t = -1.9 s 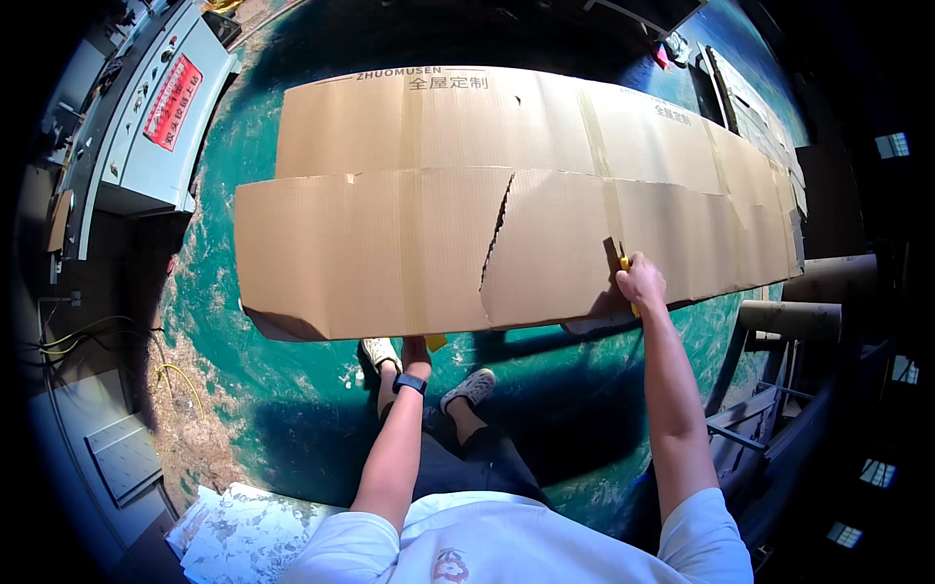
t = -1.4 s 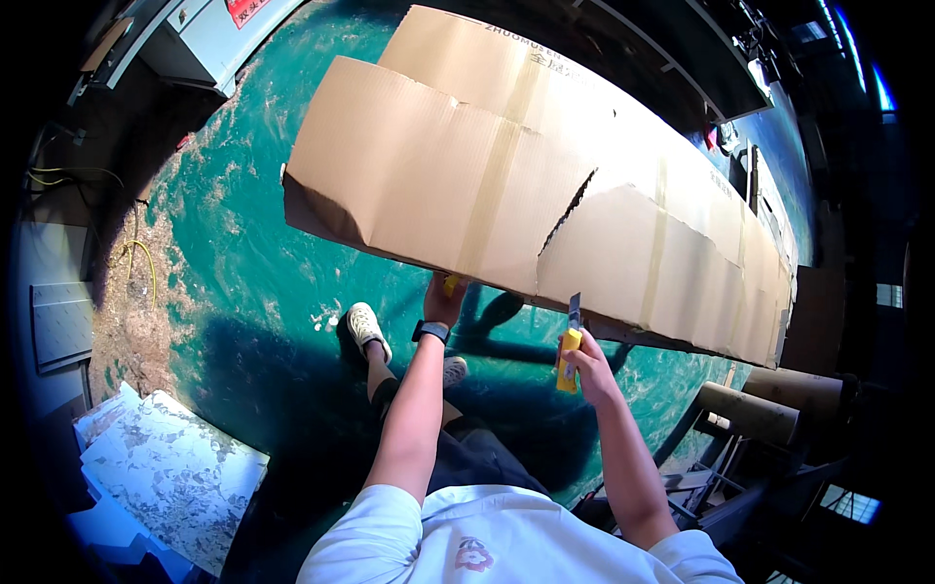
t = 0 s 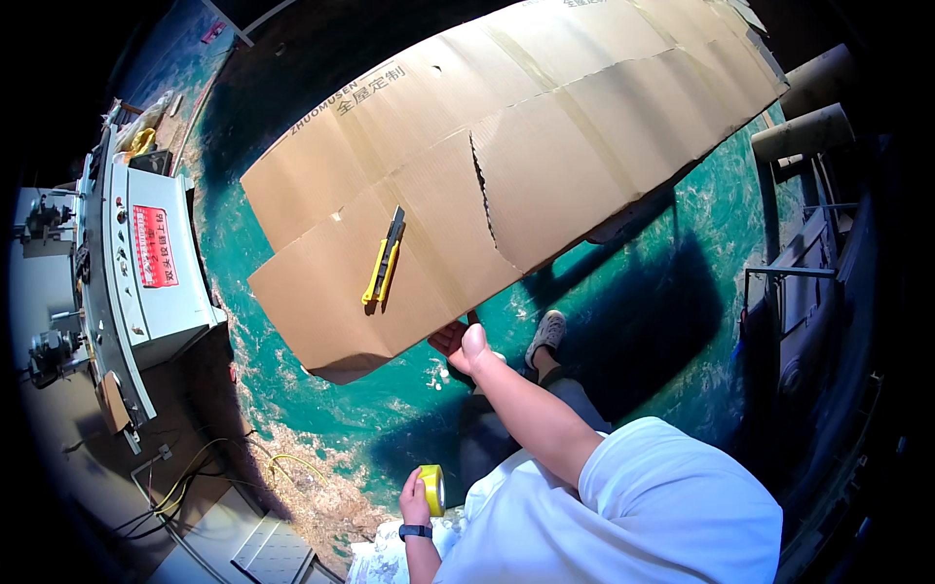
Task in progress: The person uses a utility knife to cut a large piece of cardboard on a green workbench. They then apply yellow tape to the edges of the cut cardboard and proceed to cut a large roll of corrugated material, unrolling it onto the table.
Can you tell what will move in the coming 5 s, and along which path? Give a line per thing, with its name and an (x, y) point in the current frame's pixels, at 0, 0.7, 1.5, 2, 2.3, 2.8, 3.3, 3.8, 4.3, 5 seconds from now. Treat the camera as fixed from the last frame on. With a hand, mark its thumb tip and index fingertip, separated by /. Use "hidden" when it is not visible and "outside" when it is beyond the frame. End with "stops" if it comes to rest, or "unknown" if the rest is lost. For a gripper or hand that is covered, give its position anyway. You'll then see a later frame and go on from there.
yellow utility knife: (384, 260) (384, 260) (384, 260) (384, 260) (380, 267) (436, 159) (416, 145) (419, 104) stops
yellow tape roll: (431, 491) (575, 292) (381, 67) (348, 88) (352, 70) (355, 77) (344, 81) (350, 138) stops
long printed cardboard-wrapped package: (497, 146) (497, 146) (497, 146) (497, 146) (497, 146) (497, 146) (497, 146) (497, 146) (497, 146) (520, 128)
left hand: (419, 480)/(421, 469) (594, 341)/(588, 295) (416, 110)/(408, 88) (401, 111)/(392, 101) (405, 96)/(396, 82) (405, 106)/(401, 95) (375, 101)/(379, 102) (336, 228)/(331, 190) (257, 189)/(244, 165) (296, 170)/(286, 171)
right hand: (467, 306)/(435, 316) (536, 293)/(531, 297) (467, 199)/(462, 213) (404, 162)/(404, 151) (367, 284)/(375, 262) (434, 157)/(438, 171) (401, 120)/(410, 136) (392, 166)/(409, 147) (354, 335)/(370, 308) (397, 341)/(388, 347)

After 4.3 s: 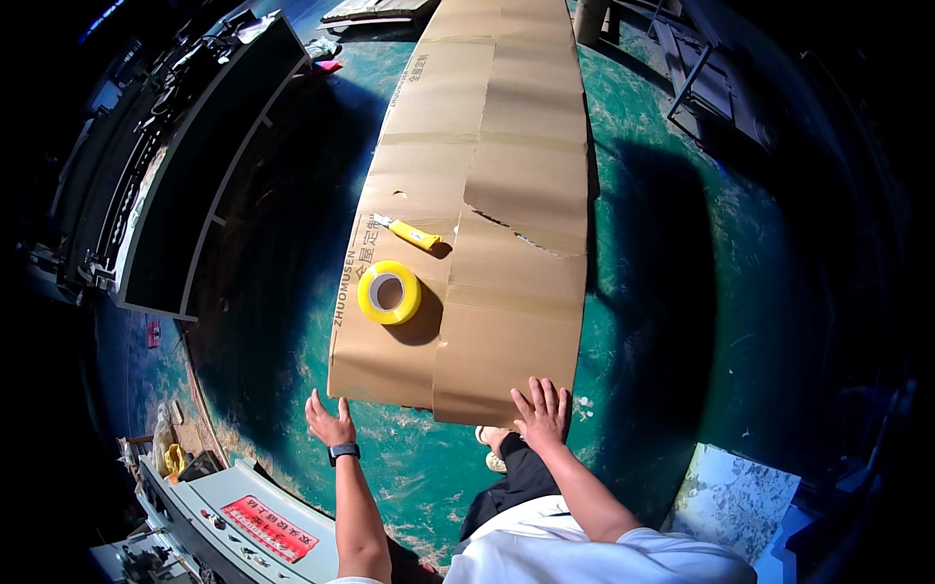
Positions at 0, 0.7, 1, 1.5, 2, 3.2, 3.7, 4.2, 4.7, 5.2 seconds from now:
yellow tape roll: (389, 292) (389, 292) (389, 292) (389, 292) (389, 292) (389, 292) (399, 277) (469, 372) (491, 368) (481, 353)
long printed cardboard-wrapped package: (479, 175) (477, 186) (484, 184) (484, 186) (466, 180) (470, 170) (474, 136) stops
left hand: (340, 400)/(312, 391) (351, 365)/(343, 373) (352, 367)/(349, 348) (351, 360)/(352, 352) (343, 378)/(337, 371) (493, 384)/(515, 361) (408, 319)/(413, 295) (440, 401)/(461, 382) (465, 400)/(488, 375) (491, 391)/(490, 353)
right hand: (518, 423)/(514, 389) (548, 396)/(545, 408) (547, 403)/(564, 389) (535, 395)/(554, 390) (520, 403)/(510, 413) (551, 354)/(546, 367) (550, 347)/(573, 346) (493, 332)/(495, 338) (521, 334)/(522, 332) (526, 333)/(529, 328)

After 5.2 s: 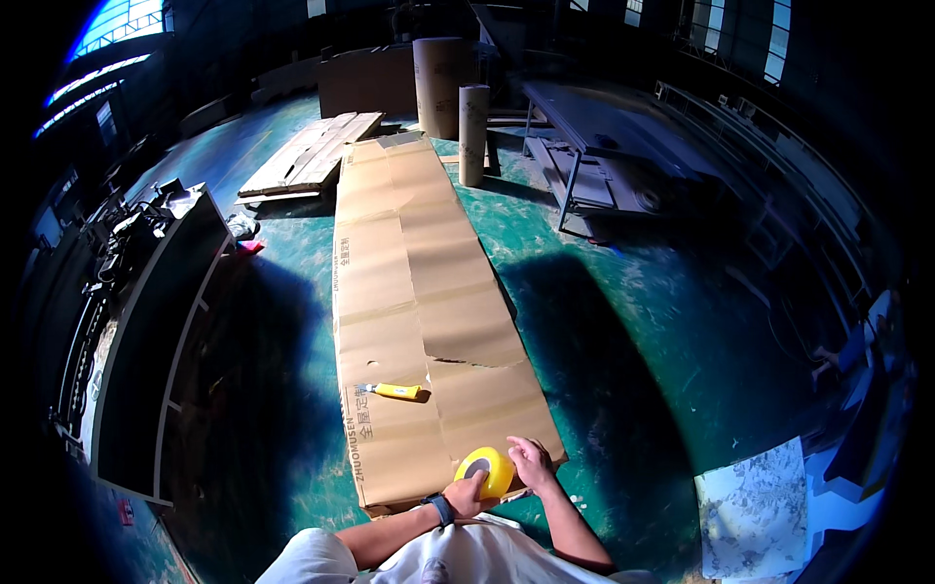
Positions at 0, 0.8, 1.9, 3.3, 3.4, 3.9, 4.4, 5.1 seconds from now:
yellow utility knife: (393, 390) (393, 390) (393, 390) (437, 419) (487, 427) (510, 371) stops
yellow tape roll: (484, 473) (474, 475) (594, 508) (469, 321) (469, 321) (461, 360) (437, 502) (371, 347)
left hand: (499, 501)/(486, 475) (480, 506)/(475, 477) (581, 534)/(586, 511) (500, 356)/(499, 356) (501, 354)/(501, 354) (476, 361)/(482, 359) (425, 522)/(441, 514) (395, 388)/(401, 381)
right hand: (509, 451)/(510, 447) (501, 467)/(503, 465) (520, 498)/(516, 500) (435, 423)/(441, 419) (480, 427)/(483, 424) (489, 371)/(495, 374) (417, 503)/(416, 503) (422, 389)/(423, 401)

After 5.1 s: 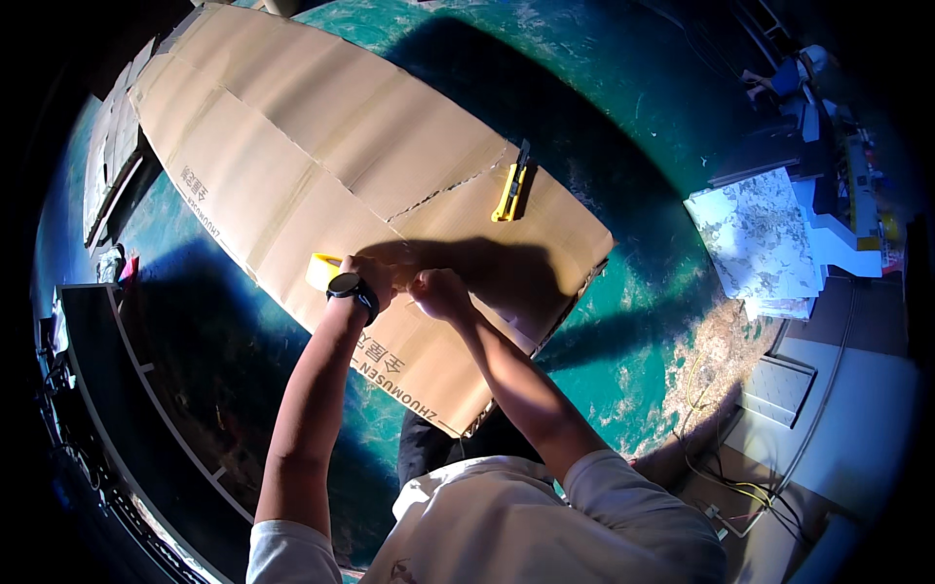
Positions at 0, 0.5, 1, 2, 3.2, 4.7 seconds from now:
yellow utility knife: (513, 185) (469, 351) (412, 266) (412, 266) hidden (692, 173)
yellow tape roll: (327, 273) (342, 287) (407, 373) (305, 302) (292, 314) (517, 143)
left hand: (393, 294)/(390, 278) (385, 290)/(383, 289) (418, 367)/(419, 338) (343, 328)/(339, 303) (326, 309)/(331, 306) (487, 132)/(485, 126)
right hand: (419, 268)/(430, 279) (472, 343)/(467, 333) (462, 333)/(474, 333) (391, 358)/(391, 372) (382, 331)/(392, 320) (678, 181)/(683, 187)

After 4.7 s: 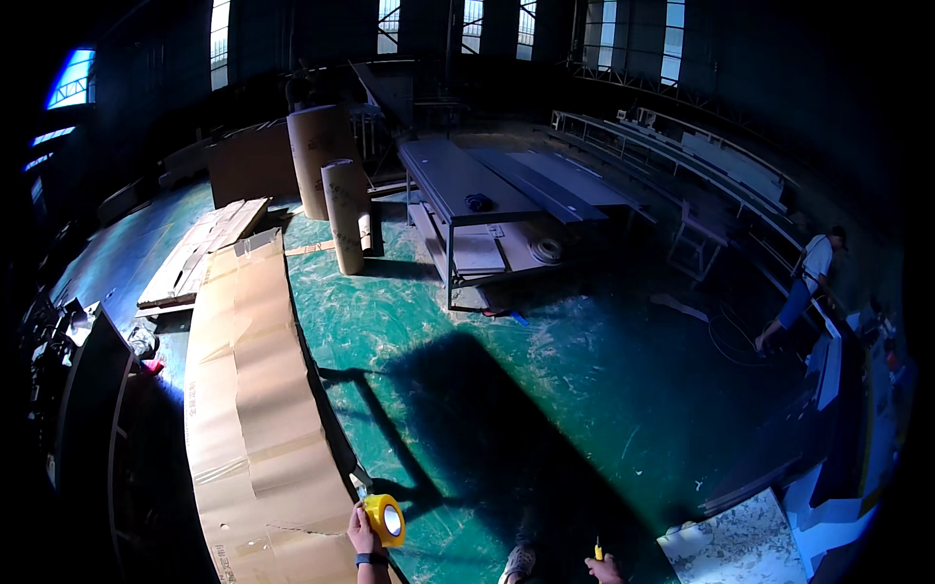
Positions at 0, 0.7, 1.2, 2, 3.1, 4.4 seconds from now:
yellow utility knife: (599, 553) (407, 394) (373, 303) (349, 229) (334, 158) (323, 168)
yellow tape roll: (384, 520) (399, 427) (362, 321) (340, 232) (329, 156) hidden
large corrugated cardboard roll: (320, 158) (320, 158) (320, 158) (320, 158) (320, 158) (312, 139)
left hand: (358, 506)/(365, 498) (362, 438)/(366, 442) (283, 329)/(264, 334) (272, 368)/(257, 376) (271, 275)/(267, 283) (307, 118)/(308, 112)
right hand: (588, 556)/(593, 562) (418, 415)/(419, 413) (496, 365)/(502, 364) (349, 243)/(355, 245) (339, 167)/(344, 166) (324, 175)/(327, 176)

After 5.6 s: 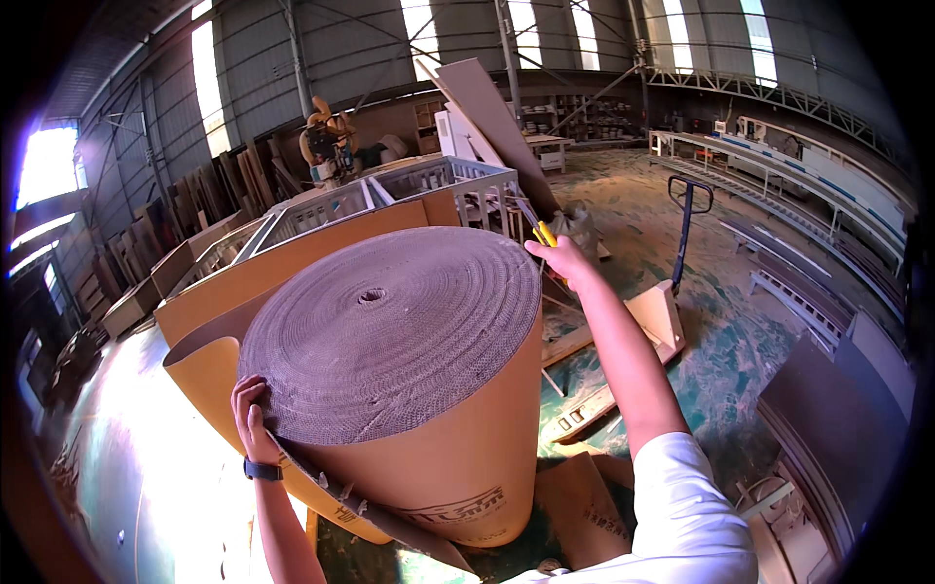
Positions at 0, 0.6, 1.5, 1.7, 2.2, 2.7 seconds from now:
yellow utility knife: (542, 232) (526, 237) (699, 495) (659, 531) outside outside
large corrugated cardboard roll: (402, 380) (396, 389) (432, 397) (428, 393) (431, 407) (406, 429)
left hand: (252, 406)/(265, 389) (301, 438)/(300, 409) (444, 465)/(430, 425) (426, 472)/(415, 441) (431, 444)/(422, 419) (335, 536)/(320, 534)
right hand: (531, 244)/(545, 253) (524, 254)/(529, 248) (706, 493)/(709, 461) (653, 544)/(648, 520) outside outside

